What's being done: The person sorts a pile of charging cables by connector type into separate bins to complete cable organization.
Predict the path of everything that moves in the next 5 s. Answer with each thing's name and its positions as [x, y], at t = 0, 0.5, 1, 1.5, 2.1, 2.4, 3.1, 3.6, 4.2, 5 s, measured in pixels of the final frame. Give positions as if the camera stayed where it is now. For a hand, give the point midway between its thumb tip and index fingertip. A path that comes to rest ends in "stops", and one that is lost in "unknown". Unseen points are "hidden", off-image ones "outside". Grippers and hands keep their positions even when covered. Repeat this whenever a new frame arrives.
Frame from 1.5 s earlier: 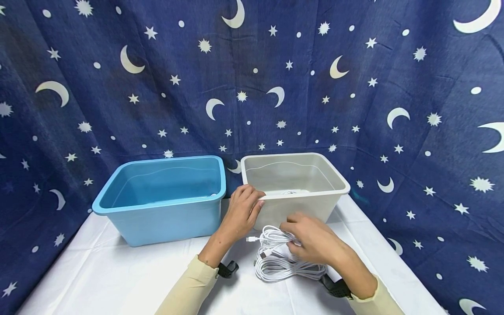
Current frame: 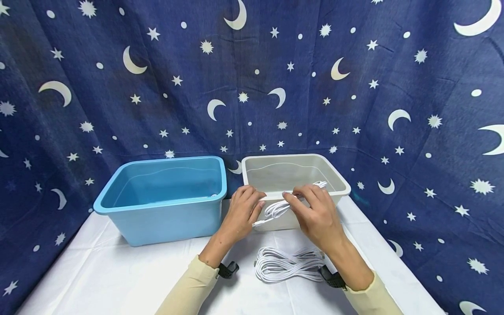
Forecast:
small white coiled charging cable: [291, 201] [298, 187] [297, 186] [287, 187] hidden hidden hidden hidden hidden hidden
right hand: [290, 200] [297, 186] [300, 184] [303, 183] [302, 191] [301, 197] [298, 216] [296, 239] [299, 259] [300, 274]

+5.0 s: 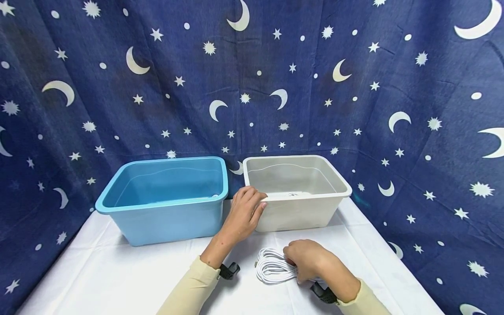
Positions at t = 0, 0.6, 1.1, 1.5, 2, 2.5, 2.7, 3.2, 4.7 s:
large white coiled charging cable: [290, 267] [289, 266] [288, 267] [289, 263] [291, 257] [290, 240] [289, 235] [291, 223] [300, 187]
right hand: [300, 274] [297, 270] [295, 271] [296, 265] [297, 256] [296, 239] [295, 234] [293, 221] [304, 188]

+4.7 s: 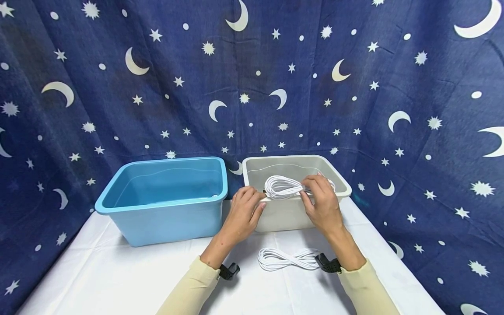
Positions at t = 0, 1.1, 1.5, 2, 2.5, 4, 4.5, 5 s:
right hand: [304, 188] [298, 197] [296, 210] [290, 223] [289, 239] [295, 264] [296, 262] [296, 255]

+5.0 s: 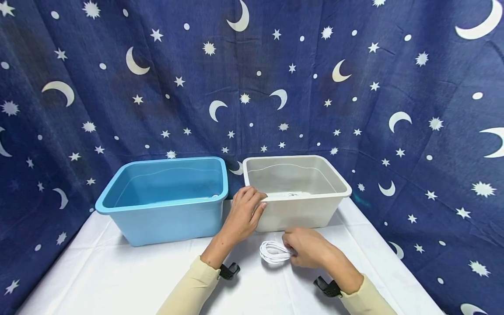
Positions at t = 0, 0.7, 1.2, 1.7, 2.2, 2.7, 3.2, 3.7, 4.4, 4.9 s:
white coiled charging cable: [290, 252] [291, 237] [289, 225] [291, 213] [294, 201] [300, 188] [297, 185] hidden hidden hidden
right hand: [297, 256] [295, 241] [292, 226] [294, 213] [297, 199] [302, 186] [304, 186] [305, 188] [309, 193] unknown

